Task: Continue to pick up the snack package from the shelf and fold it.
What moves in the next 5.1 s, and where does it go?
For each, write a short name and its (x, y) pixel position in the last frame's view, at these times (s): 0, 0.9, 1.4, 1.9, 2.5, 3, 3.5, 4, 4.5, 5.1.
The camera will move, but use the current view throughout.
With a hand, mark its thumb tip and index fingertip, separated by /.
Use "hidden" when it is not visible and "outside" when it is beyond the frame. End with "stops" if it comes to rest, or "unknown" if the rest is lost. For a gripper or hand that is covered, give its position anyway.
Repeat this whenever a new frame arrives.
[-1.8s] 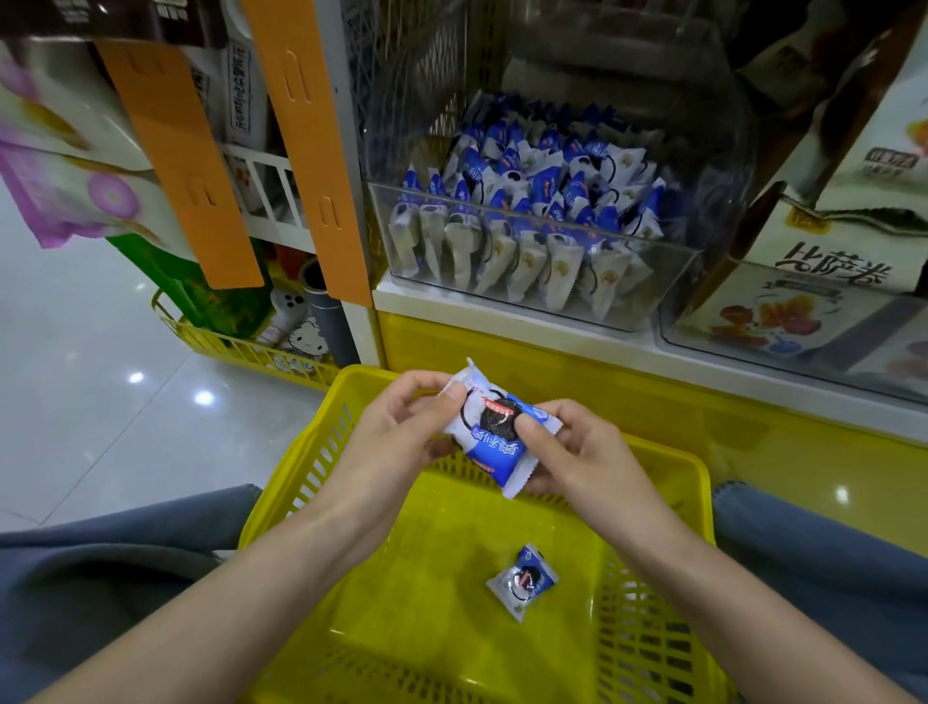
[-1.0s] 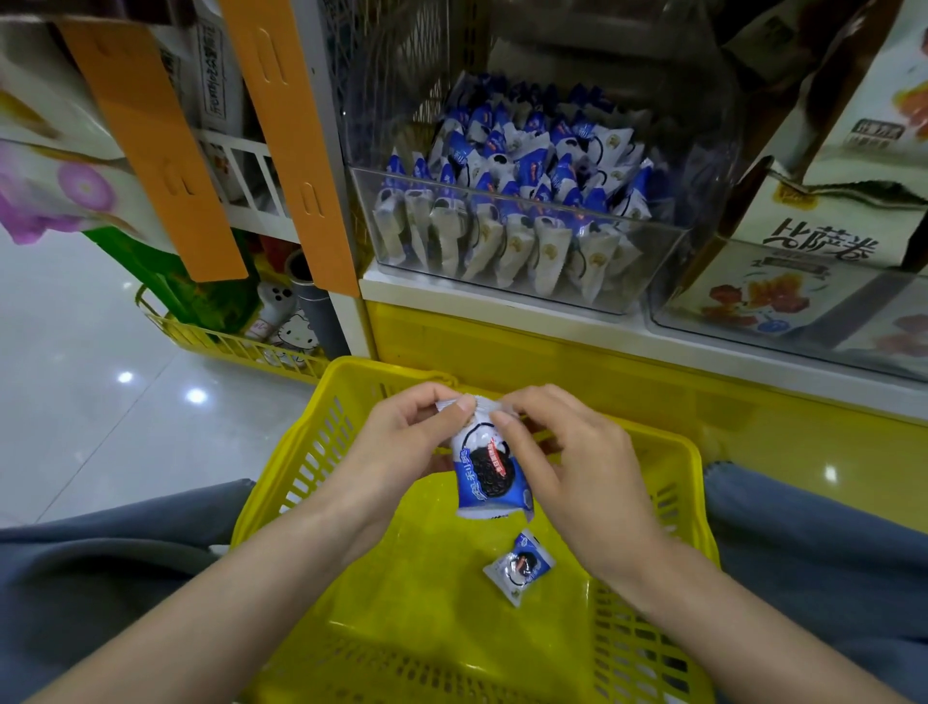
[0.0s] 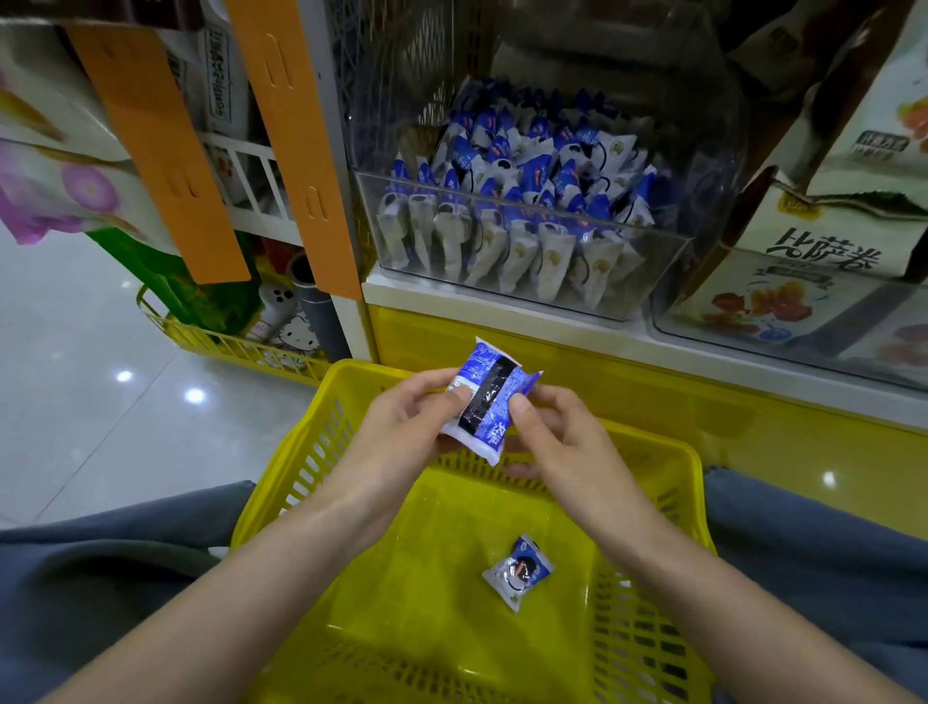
blue and white cookie packet: (489, 399) (495, 427) (487, 439) (490, 415) (459, 386) (445, 337) (363, 186) (356, 193) (314, 214) (416, 172)
blue and white cookie packet: hidden hidden hidden hidden hidden hidden hidden (444, 126) (375, 213) (353, 239)
left hand: (467, 384)/(478, 374) (479, 407)/(471, 395) (466, 397)/(450, 418) (468, 401)/(468, 396) (447, 353)/(460, 363) (453, 324)/(464, 327) (372, 187)/(370, 172) (361, 189)/(369, 183) (308, 165)/(390, 192) (387, 219)/(408, 191)
right hand: (506, 397)/(501, 390) (476, 427)/(485, 414) (470, 446)/(475, 425) (472, 421)/(480, 398) (488, 387)/(490, 347) (451, 346)/(452, 333) (458, 120)/(467, 111) (449, 121)/(454, 102) (370, 162)/(391, 170) (394, 165)/(398, 185)

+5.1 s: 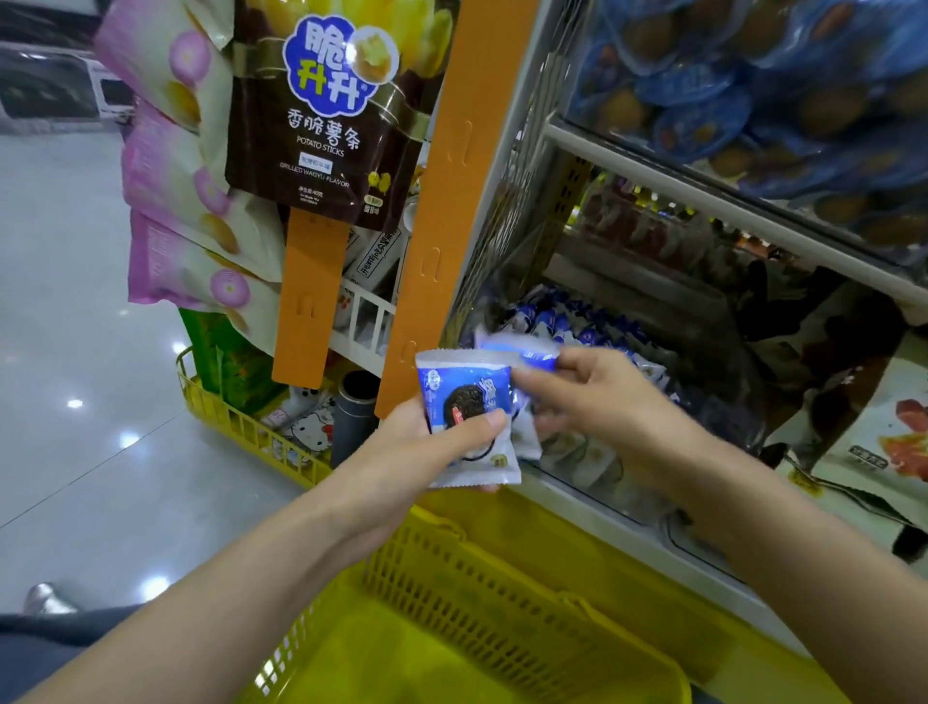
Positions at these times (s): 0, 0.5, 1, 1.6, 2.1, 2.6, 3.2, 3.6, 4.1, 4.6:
blue and white cookie packet: (522, 375) (519, 321) (511, 326) hidden hidden hidden hidden hidden hidden hidden
blue and white cookie packet: (468, 417) (430, 384) (447, 393) (509, 492) (492, 571) (509, 524) (509, 592) (512, 595) (504, 520) (531, 525)
left hand: (508, 416)/(516, 390) (428, 352)/(439, 348) (448, 362)/(461, 358) (516, 467)/(522, 445) (487, 504)/(505, 522) (465, 501)/(479, 511) (515, 519)/(516, 540) (519, 524)/(515, 541) (496, 494)/(521, 520) (525, 533)/(512, 484)
right hand: (509, 366)/(503, 377) (522, 317)/(545, 328) (519, 303)/(533, 339) (523, 455)/(520, 464) (498, 527)/(500, 530) (528, 542)/(531, 531) (520, 533)/(521, 548) (521, 535)/(526, 543) (505, 572)/(501, 564) (532, 534)/(516, 524)

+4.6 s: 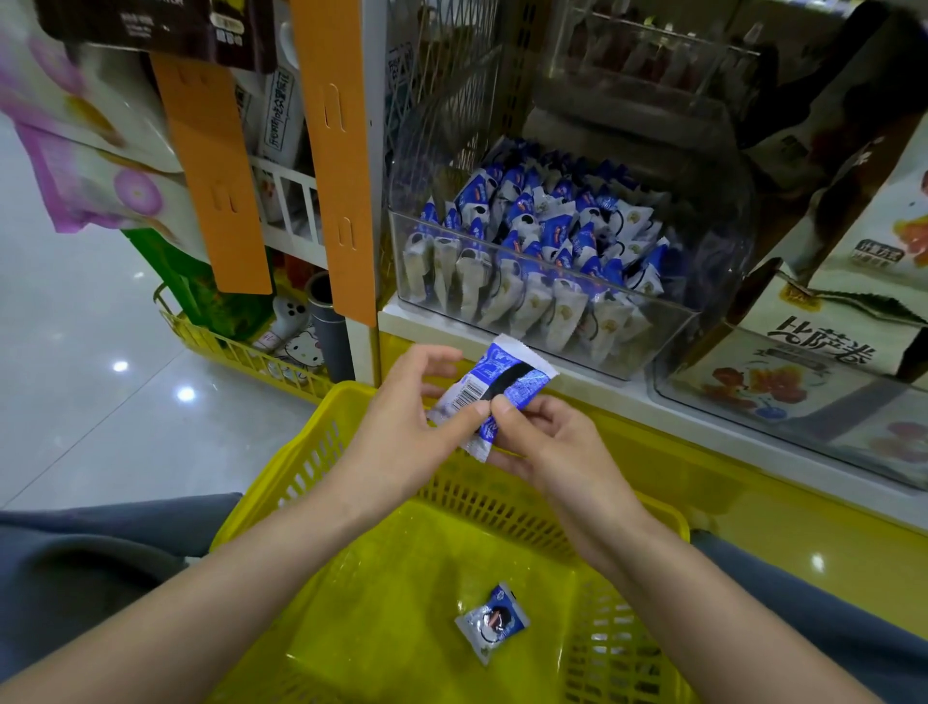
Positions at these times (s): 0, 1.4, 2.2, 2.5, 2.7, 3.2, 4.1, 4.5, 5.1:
blue and white cookie packet: (493, 392) (478, 418) (487, 419) (479, 411) (481, 409) (475, 373) (392, 248) (418, 280) (439, 253)
blue and white cookie packet: hidden hidden hidden hidden hidden hidden hidden (558, 161) (433, 340)
left hand: (487, 400)/(470, 354) (476, 386)/(466, 386) (467, 420)/(496, 390) (483, 388)/(491, 384) (464, 375)/(491, 378) (466, 345)/(488, 357) (398, 260)/(399, 239) (417, 281)/(418, 271) (461, 309)/(490, 282)
right hand: (492, 399)/(480, 394) (464, 416)/(466, 410) (494, 404)/(484, 400) (451, 447)/(492, 372) (452, 450)/(486, 377) (488, 391)/(489, 375) (496, 203)/(536, 225) (550, 143)/(576, 131) (486, 278)/(475, 266)

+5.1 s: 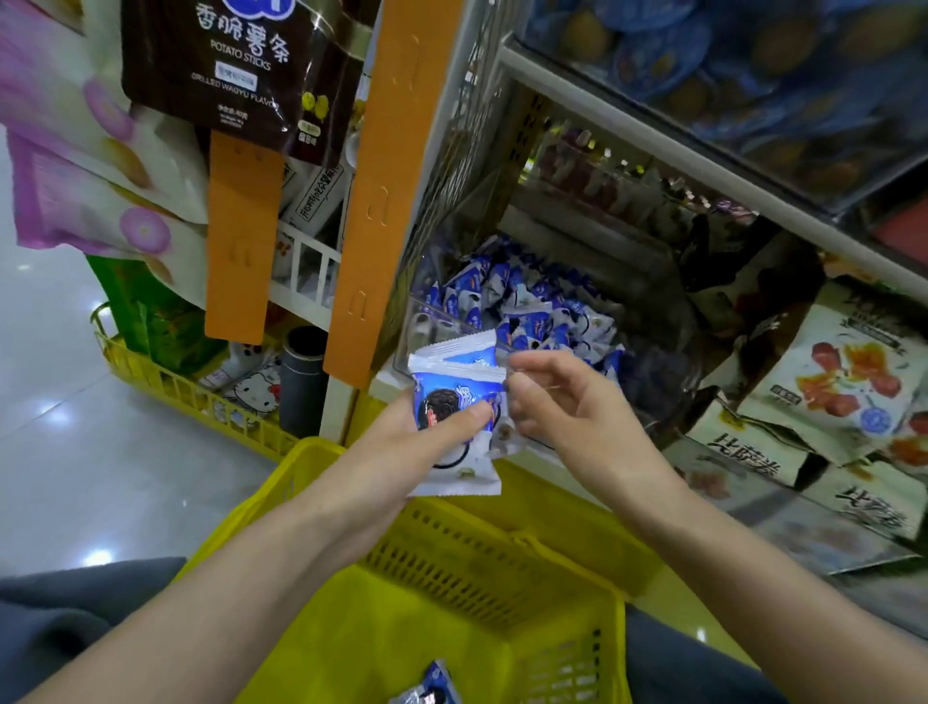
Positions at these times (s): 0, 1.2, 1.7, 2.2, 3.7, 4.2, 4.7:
blue and white cookie packet: (467, 350) (502, 288) hidden hidden hidden hidden hidden
blue and white cookie packet: (455, 427) (427, 368) (432, 372) (469, 434) (485, 536) (505, 467) (476, 455)
left hand: (491, 406)/(505, 380) (445, 336)/(448, 327) (450, 339)/(450, 330) (484, 415)/(489, 394) (487, 469)/(481, 494) (459, 448)/(472, 486) (465, 446)/(484, 448)
right hand: (504, 377)/(492, 363) (489, 302)/(507, 316) (475, 268)/(489, 307) (495, 389)/(476, 398) (485, 483)/(494, 491) (530, 459)/(533, 460) (493, 489)/(503, 462)

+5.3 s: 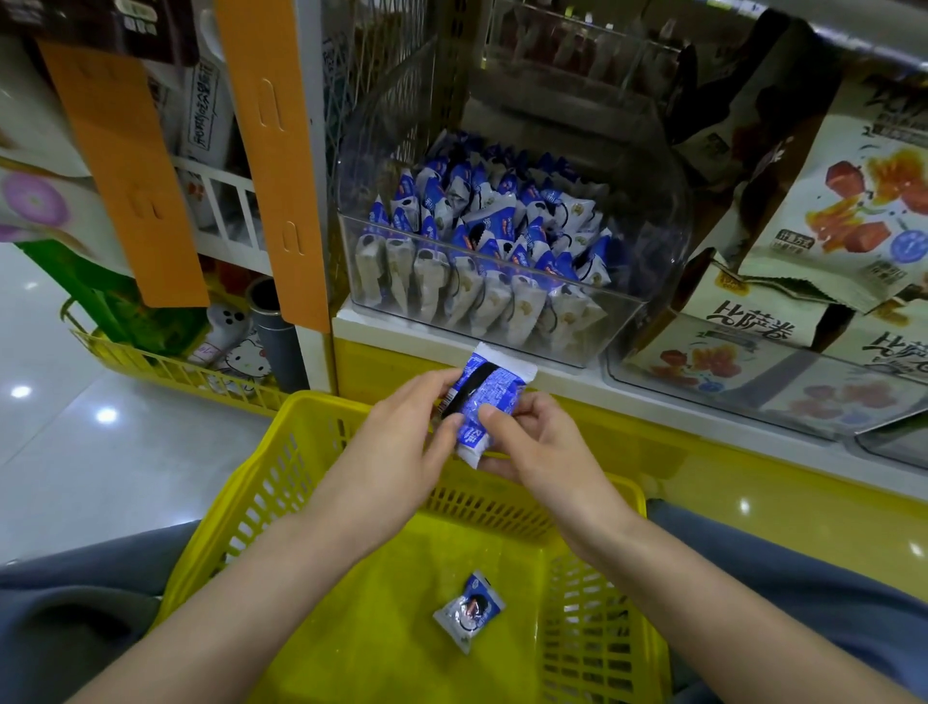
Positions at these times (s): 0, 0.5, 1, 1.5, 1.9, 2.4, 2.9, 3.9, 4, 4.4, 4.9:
blue and white cookie packet: (484, 398) (462, 432) (476, 432) (459, 440) (445, 415) (455, 385) (482, 364) (455, 205) hidden hidden hidden
blue and white cookie packet: hidden hidden hidden hidden hidden hidden hidden hidden hidden (501, 206) (505, 132)
left hand: (462, 410)/(473, 362) (445, 395)/(439, 391) (449, 369)/(485, 403) (459, 395)/(476, 389) (432, 377)/(457, 381) (467, 407)/(454, 357) (485, 377)/(477, 331) (417, 242)/(414, 253) (419, 239)/(416, 248) (416, 230)/(419, 245) (421, 233)/(430, 221)
right hand: (476, 407)/(482, 401) (444, 442)/(460, 424) (441, 438)/(480, 395) (481, 395)/(474, 395) (474, 402)/(481, 376) (469, 418)/(475, 391) (483, 371)/(478, 353) (440, 199)/(463, 215) (457, 181)/(464, 195) (478, 207)/(498, 198) (536, 84)/(530, 90)

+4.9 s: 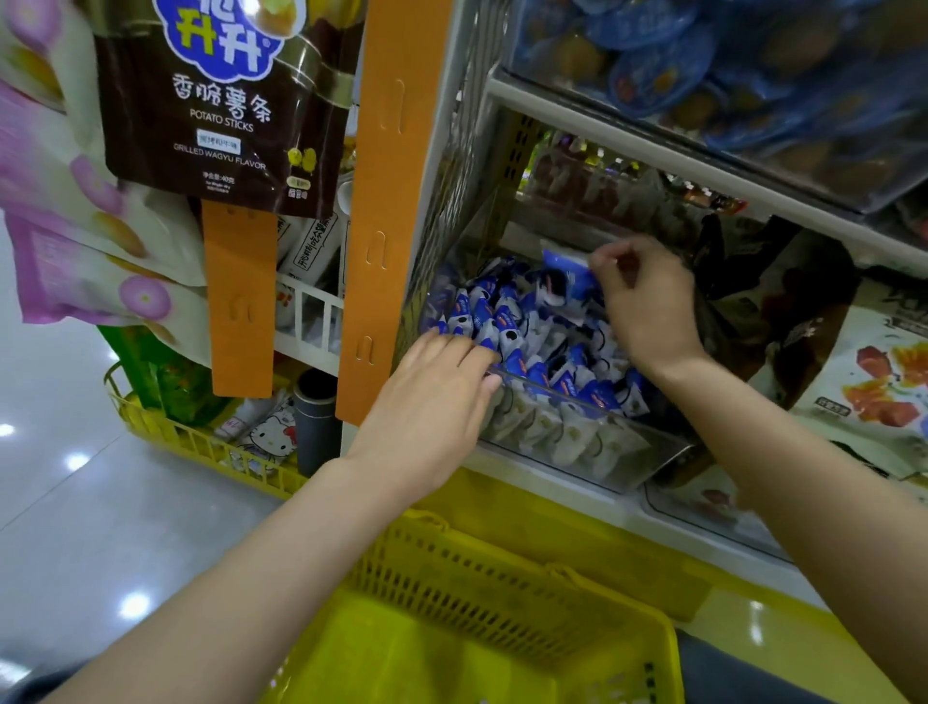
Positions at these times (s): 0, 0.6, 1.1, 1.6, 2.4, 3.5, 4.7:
blue and white cookie packet: (567, 280) (508, 581) (504, 604) (517, 538) (506, 601) (491, 549) (488, 550)
left hand: (495, 366)/(497, 350) (510, 545)/(522, 531) (503, 537)/(517, 551) (485, 519)/(493, 523) (494, 534)/(492, 564) (485, 524)/(506, 506) (489, 522)/(492, 512)
right hand: (598, 248)/(591, 251) (528, 516)/(529, 523) (508, 550)/(508, 553) (532, 565)/(525, 517) (501, 562)/(507, 551) (500, 547)/(511, 517) (504, 545)/(506, 537)

